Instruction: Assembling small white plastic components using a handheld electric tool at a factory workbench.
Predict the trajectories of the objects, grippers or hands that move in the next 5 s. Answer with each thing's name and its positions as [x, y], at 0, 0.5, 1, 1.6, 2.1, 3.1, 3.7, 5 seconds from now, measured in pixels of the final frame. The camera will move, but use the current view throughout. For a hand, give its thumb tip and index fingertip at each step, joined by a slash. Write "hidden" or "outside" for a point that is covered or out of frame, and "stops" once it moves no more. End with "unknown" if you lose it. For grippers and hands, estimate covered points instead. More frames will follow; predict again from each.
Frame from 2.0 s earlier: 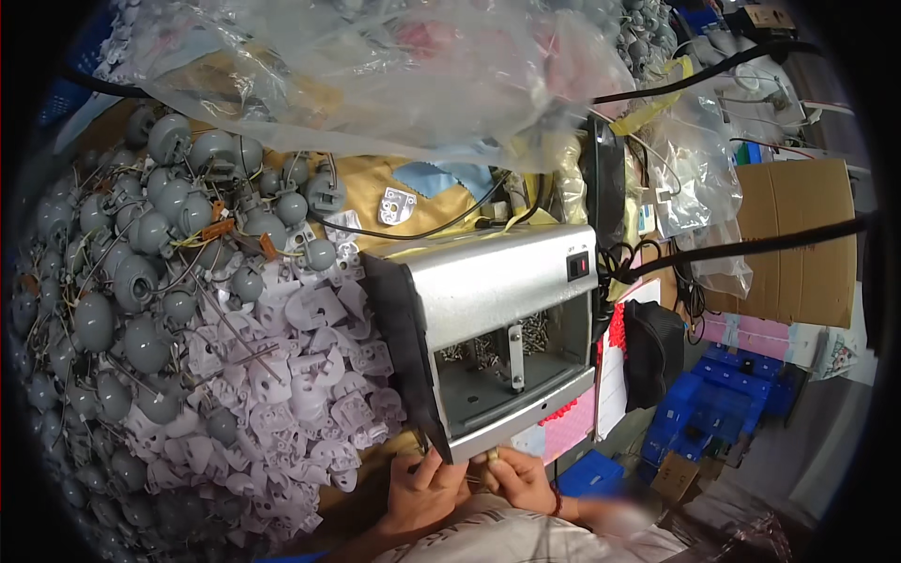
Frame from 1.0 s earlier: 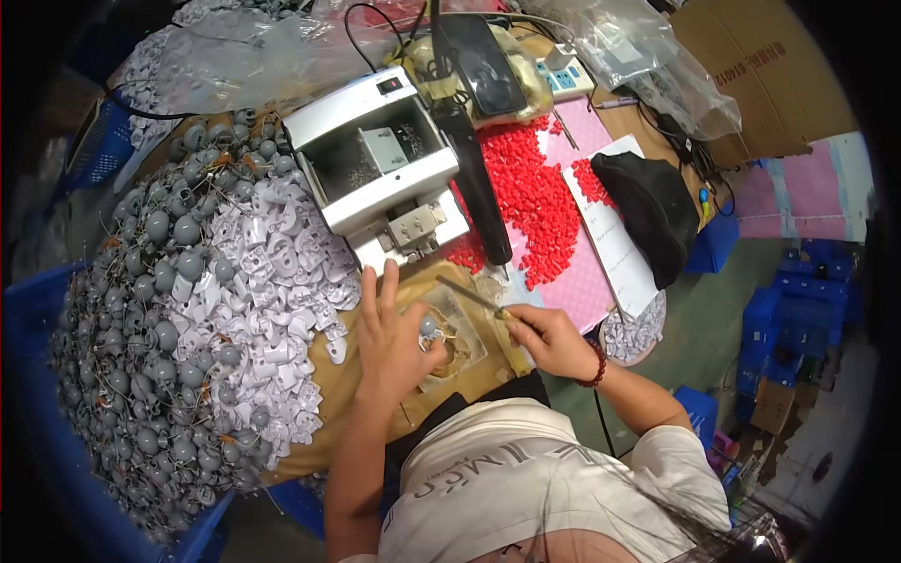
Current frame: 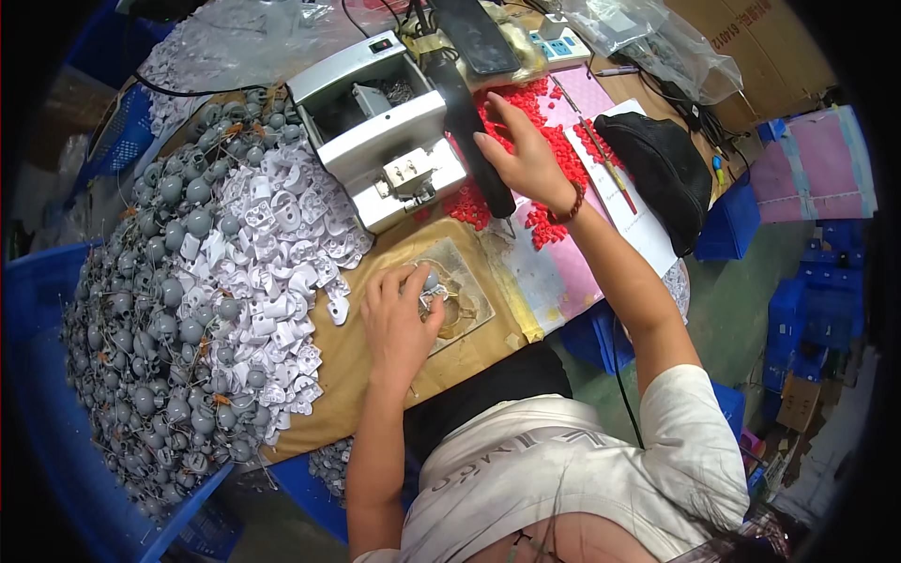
black electric screwdriver: [470, 134] [591, 84] [447, 43] [474, 180] [472, 232] [452, 319] [521, 140] [453, 137]
left hand: [431, 303]/[423, 271] [434, 306]/[423, 275] [435, 303]/[424, 276] [438, 303]/[426, 273] [437, 301]/[424, 273] [449, 314]/[429, 273] [438, 300]/[419, 280] [376, 458]/[366, 433]
right hand: [474, 138]/[484, 98] [507, 122]/[558, 46] [368, 109]/[374, 53] [411, 241]/[404, 154] [422, 274]/[415, 194] [437, 324]/[430, 291] [510, 140]/[516, 126] [436, 244]/[426, 234]

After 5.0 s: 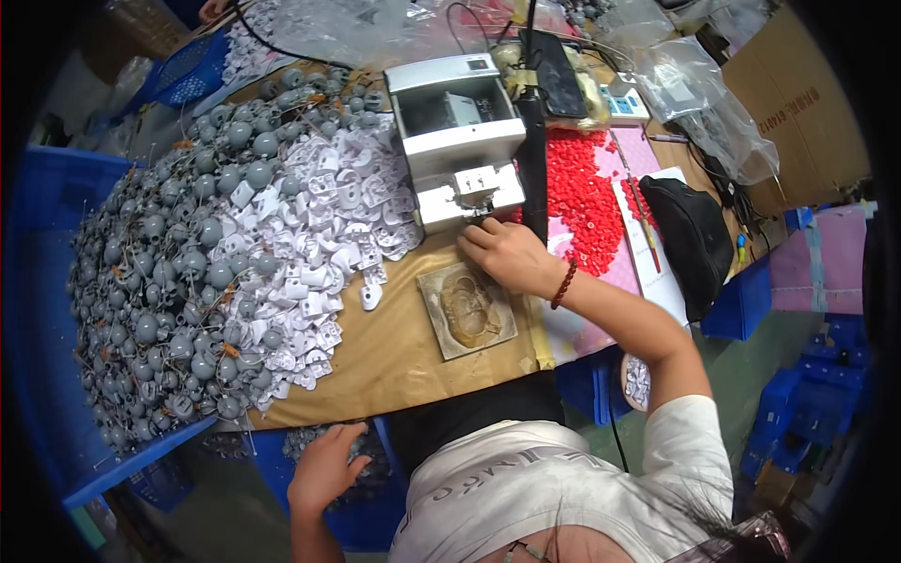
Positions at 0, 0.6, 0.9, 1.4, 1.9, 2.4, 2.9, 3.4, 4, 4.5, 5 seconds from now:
grey ball assembly with cord: hidden hidden hidden hidden [176, 293] [168, 205] [414, 446] [476, 380] [469, 352] [521, 282] [526, 273]
small white plastic housing: hidden [382, 300] [384, 338] [474, 300] [468, 301] stops
left hand: [369, 444]/[366, 418] [385, 312]/[376, 292] [391, 357]/[384, 337] [474, 315]/[472, 287] [192, 312]/[197, 293] [105, 189]/[127, 179] [446, 414]/[461, 400] [475, 367]/[481, 340] [469, 358]/[468, 336] [460, 335]/[467, 302] [461, 330]/[464, 304]
right hand: [481, 256]/[473, 246] [501, 245]/[503, 237] [499, 244]/[504, 239] [504, 244]/[508, 239] [511, 254]/[505, 244] [477, 309]/[475, 301] [478, 313]/[471, 299] [505, 332]/[491, 319] [491, 321]/[475, 307] [528, 300]/[512, 279] [516, 288]/[513, 264]

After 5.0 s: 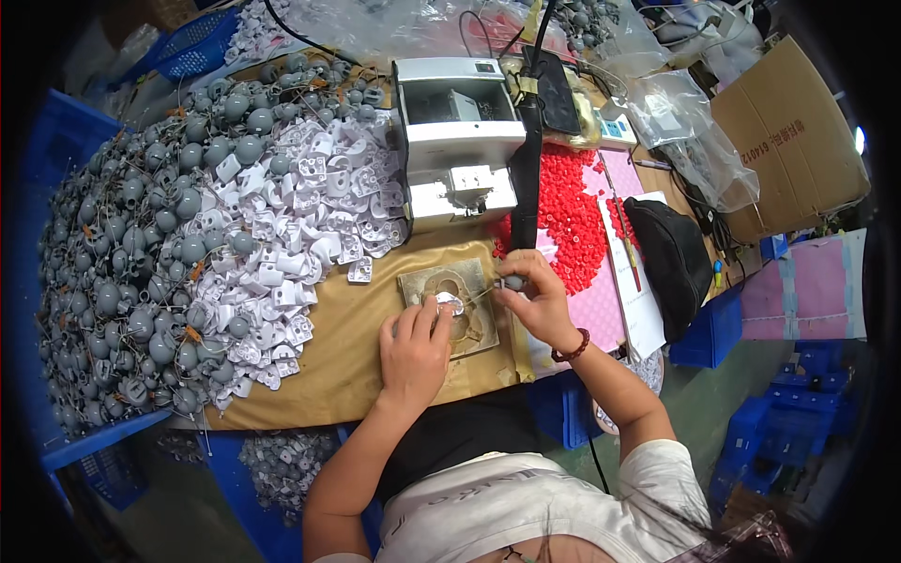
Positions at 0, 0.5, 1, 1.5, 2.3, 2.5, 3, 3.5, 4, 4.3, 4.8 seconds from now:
black electric screwdriver: [527, 175] [527, 175] [527, 175] [578, 162] [534, 153] [551, 209] [545, 254] [548, 285] [587, 162] [530, 157] [530, 157]
grey ball assembly with cord: [511, 281] [454, 291] [452, 287] [450, 293] stops
left hand: [440, 337]/[445, 309] [441, 337]/[444, 314] [446, 318]/[447, 290] [445, 314]/[445, 291] [448, 316]/[444, 290] [445, 316]/[444, 288] [445, 316]/[444, 290] [446, 317]/[443, 290] [449, 313]/[440, 285] [445, 321]/[442, 298] [445, 318]/[445, 295]
right hand: [499, 297]/[498, 271] [460, 308]/[455, 284] [463, 291]/[470, 248] [546, 183]/[585, 143] [459, 206]/[475, 163] [461, 261]/[482, 179] [454, 293]/[464, 234] [454, 308]/[466, 266] [566, 168]/[582, 154] [496, 263]/[501, 237] [459, 250]/[453, 254]

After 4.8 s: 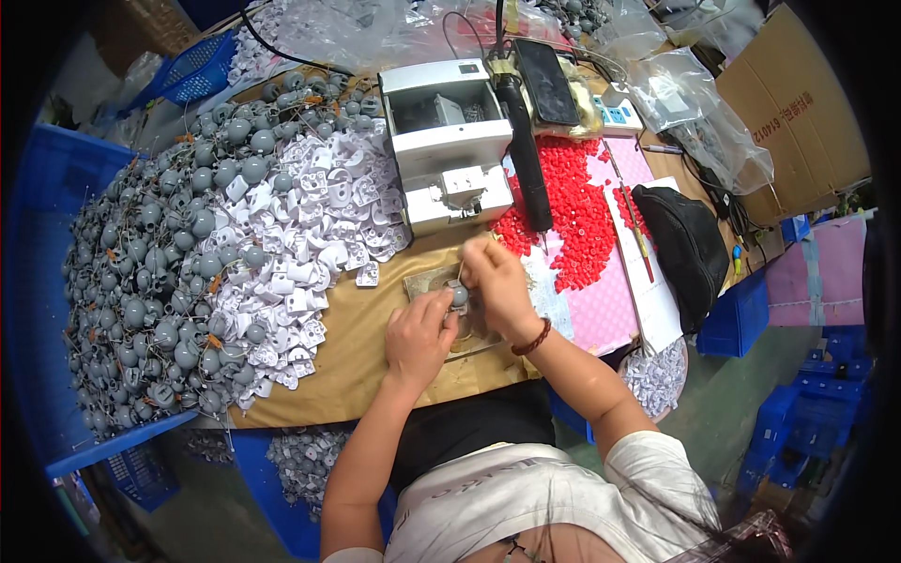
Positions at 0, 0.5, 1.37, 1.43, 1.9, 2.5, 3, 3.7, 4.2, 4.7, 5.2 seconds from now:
grey ball assembly with cord: [458, 294] [396, 394] hidden hidden hidden hidden hidden hidden hidden hidden hidden
grey ball assembly with cord: hidden hidden hidden hidden hidden [153, 250] [208, 253] [441, 372] [450, 349] [481, 323] [510, 296]
small white plastic housing: [367, 274] [367, 274] [467, 317] [461, 305] [453, 303] stops
left hand: [451, 317]/[448, 295] [385, 416]/[386, 392] [456, 319]/[455, 301] [459, 318]/[461, 298] [212, 292]/[207, 281] [132, 228]/[130, 212] [204, 216]/[220, 180] [460, 371]/[449, 333] [453, 361]/[449, 347] [446, 342]/[449, 308] [446, 342]/[450, 308]
right hand: [459, 251]/[454, 255] [530, 246]/[525, 238] [546, 257]/[540, 247] [545, 256]/[538, 246] [515, 287]/[516, 279] [465, 318]/[457, 308] [471, 298]/[456, 279] [470, 327]/[460, 318] [471, 331]/[454, 311] [490, 321]/[461, 304] [500, 302]/[502, 285]

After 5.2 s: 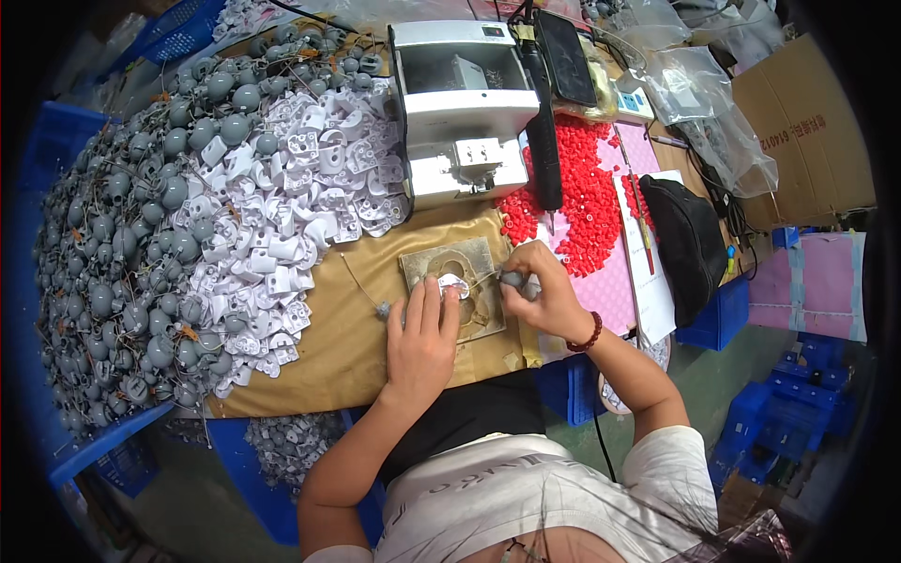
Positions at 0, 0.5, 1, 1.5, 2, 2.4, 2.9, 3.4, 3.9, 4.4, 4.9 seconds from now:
black electric screwdriver: [542, 132] [542, 132] [542, 132] [541, 121] [647, 76] [504, 61] [554, 214] [561, 272] [553, 295] [605, 133] [546, 129]
grey ball assembly with cord: [515, 281] [471, 269] [454, 271] [457, 275] [457, 273] [454, 275] hidden hidden hidden [454, 271] [458, 285]
left hand: [442, 327]/[449, 291] [444, 324]/[448, 293] [444, 314]/[447, 288] [451, 299]/[452, 272] [449, 298]/[450, 272] [449, 298]/[447, 272] [448, 296]/[449, 270] [449, 299]/[447, 269] [458, 301]/[452, 270] [447, 297]/[439, 267] [449, 304]/[445, 285]
right hand: [503, 287]/[508, 269] [478, 279]/[465, 261] [455, 287]/[467, 261] [539, 151]/[558, 119] [524, 102]/[563, 36] [445, 123]/[464, 88] [454, 269]/[474, 212] [452, 294]/[459, 218] [455, 306]/[455, 254] [571, 141]/[594, 124] [461, 269]/[460, 256]

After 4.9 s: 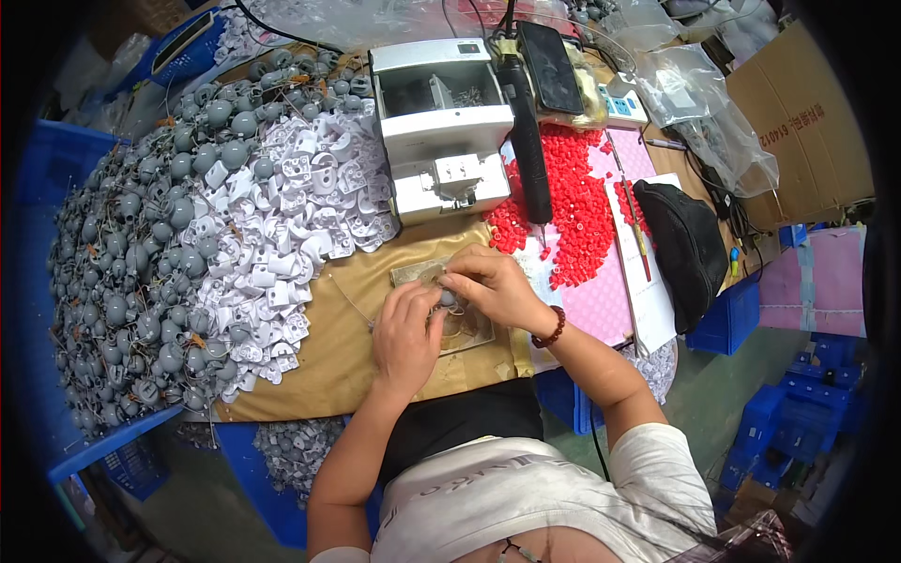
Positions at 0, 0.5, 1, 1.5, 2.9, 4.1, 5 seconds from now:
grey ball assembly with cord: [446, 297] [443, 293] [427, 326] hidden hidden hidden hidden
grey ball assembly with cord: hidden hidden hidden hidden hidden [202, 224] [416, 386]
left hand: [439, 315]/[433, 297] [439, 312]/[435, 294] [415, 347]/[415, 328] [339, 317]/[337, 300] [226, 251]/[218, 236] [209, 221]/[206, 219] [432, 358]/[433, 339]
right hand: [448, 281]/[447, 269] [435, 252]/[428, 259] [456, 269]/[446, 264] [530, 251]/[524, 236] [458, 315]/[447, 303] [462, 301]/[451, 282] [454, 320]/[446, 310]

